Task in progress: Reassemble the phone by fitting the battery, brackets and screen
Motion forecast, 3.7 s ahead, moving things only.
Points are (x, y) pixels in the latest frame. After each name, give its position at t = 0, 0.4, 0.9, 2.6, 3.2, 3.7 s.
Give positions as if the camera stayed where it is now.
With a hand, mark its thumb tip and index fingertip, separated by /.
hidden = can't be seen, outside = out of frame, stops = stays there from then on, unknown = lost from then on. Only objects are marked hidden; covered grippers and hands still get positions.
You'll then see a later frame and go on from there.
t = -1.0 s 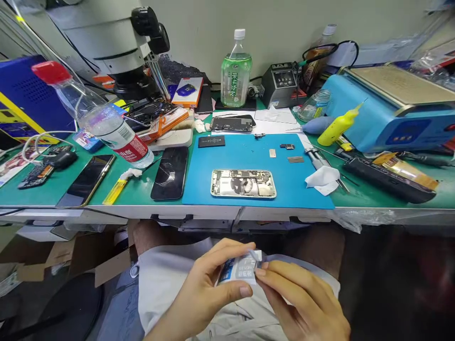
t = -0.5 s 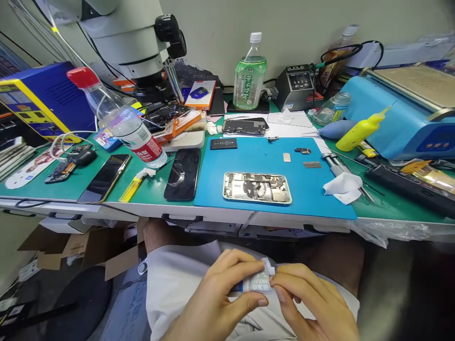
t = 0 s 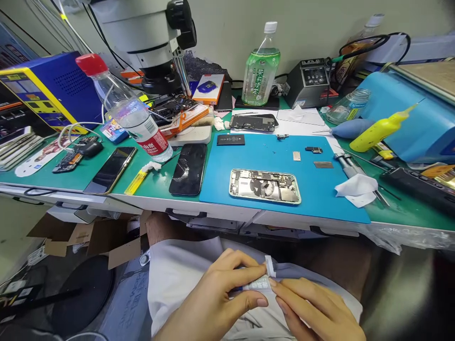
blue and white wipe sachet: (257, 282) (251, 281) (244, 281) (315, 176) (321, 115) (304, 124)
left hand: (272, 300)/(282, 273) (266, 299)/(273, 280) (252, 293)/(254, 292) (356, 171)/(338, 195) (344, 112)/(343, 98) (311, 227)/(315, 220)

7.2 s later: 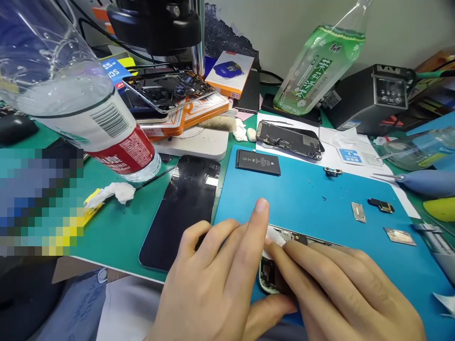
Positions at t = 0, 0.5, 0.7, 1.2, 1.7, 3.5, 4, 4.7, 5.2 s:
small white cleaning wipe: (274, 239) (273, 237) (273, 237) (283, 231) (273, 243) hidden (295, 249) (267, 252) (355, 274)
left hand: (295, 283)/(263, 207) (299, 286)/(259, 204) (300, 286)/(258, 202) (295, 287)/(259, 204) (297, 289)/(261, 207) (277, 280)/(270, 204) (273, 279)/(267, 211) (269, 275)/(268, 218) (264, 275)/(295, 224)
right hand: (300, 273)/(270, 248) (298, 266)/(271, 244) (298, 264)/(272, 244) (311, 253)/(296, 236) (299, 262)/(276, 243) unknown

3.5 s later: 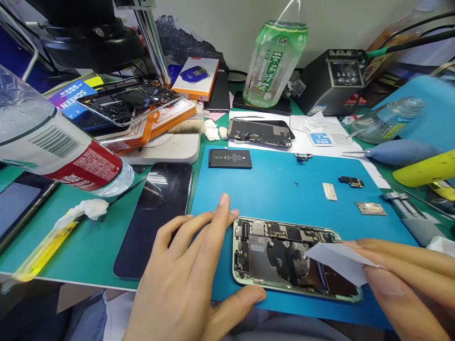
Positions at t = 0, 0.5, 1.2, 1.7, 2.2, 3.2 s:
small white cleaning wipe: hidden (259, 234) (235, 242) (318, 249) (418, 258) (291, 239)
left hand: (249, 268)/(228, 195) (243, 267)/(229, 202) (238, 264)/(232, 209) (234, 265)/(238, 210) (234, 282)/(244, 225) (270, 300)/(247, 229)

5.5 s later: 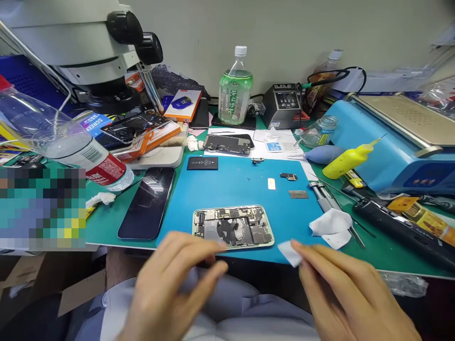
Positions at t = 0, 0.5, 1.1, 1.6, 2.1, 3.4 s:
small white cleaning wipe: (290, 252) (253, 230) (250, 238) (296, 229) (288, 216) (306, 241)
opened pale green iPhone body: (232, 228) (231, 229) (230, 228) (255, 224) stops
left hand: (219, 261)/(227, 250) (228, 253)/(215, 201) (228, 252)/(214, 198) (245, 254)/(238, 202) (254, 242)/(247, 207) (253, 241)/(246, 204)
right hand: (297, 258)/(287, 246) (287, 246)/(261, 232) (287, 246)/(255, 236) (303, 224)/(291, 221) (298, 215)/(287, 214) (308, 236)/(301, 229)

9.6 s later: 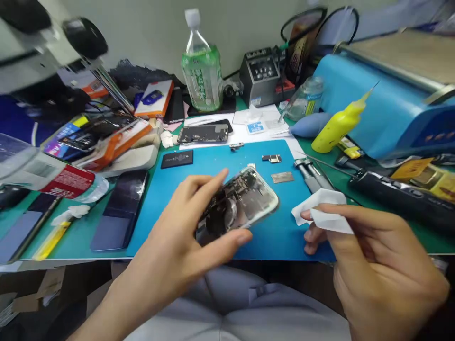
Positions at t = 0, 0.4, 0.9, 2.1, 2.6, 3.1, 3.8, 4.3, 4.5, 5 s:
small white cleaning wipe: (330, 222) (252, 201) (150, 198) (151, 186) (154, 250) (163, 252) (171, 178) (171, 195) (177, 184) (178, 250)
opened pale green iPhone body: (235, 207) (180, 200) (193, 196) (190, 197) (190, 192) (188, 194) (190, 195) stops
left hand: (245, 230)/(230, 173) (161, 161)/(209, 160) (168, 166)/(215, 167) (173, 168)/(207, 171) (167, 168)/(206, 171) (166, 168)/(206, 169) (166, 167)/(208, 166) (167, 165)/(209, 167) (165, 166)/(205, 167) (166, 168)/(206, 168)
right hand: (321, 217)/(326, 209) (261, 217)/(257, 212) (173, 201)/(159, 193) (165, 203)/(157, 199) (180, 246)/(156, 243) (188, 250)/(165, 240) (183, 187)/(172, 183) (178, 191)/(169, 187) (189, 192)/(181, 188) (200, 235)/(179, 225)

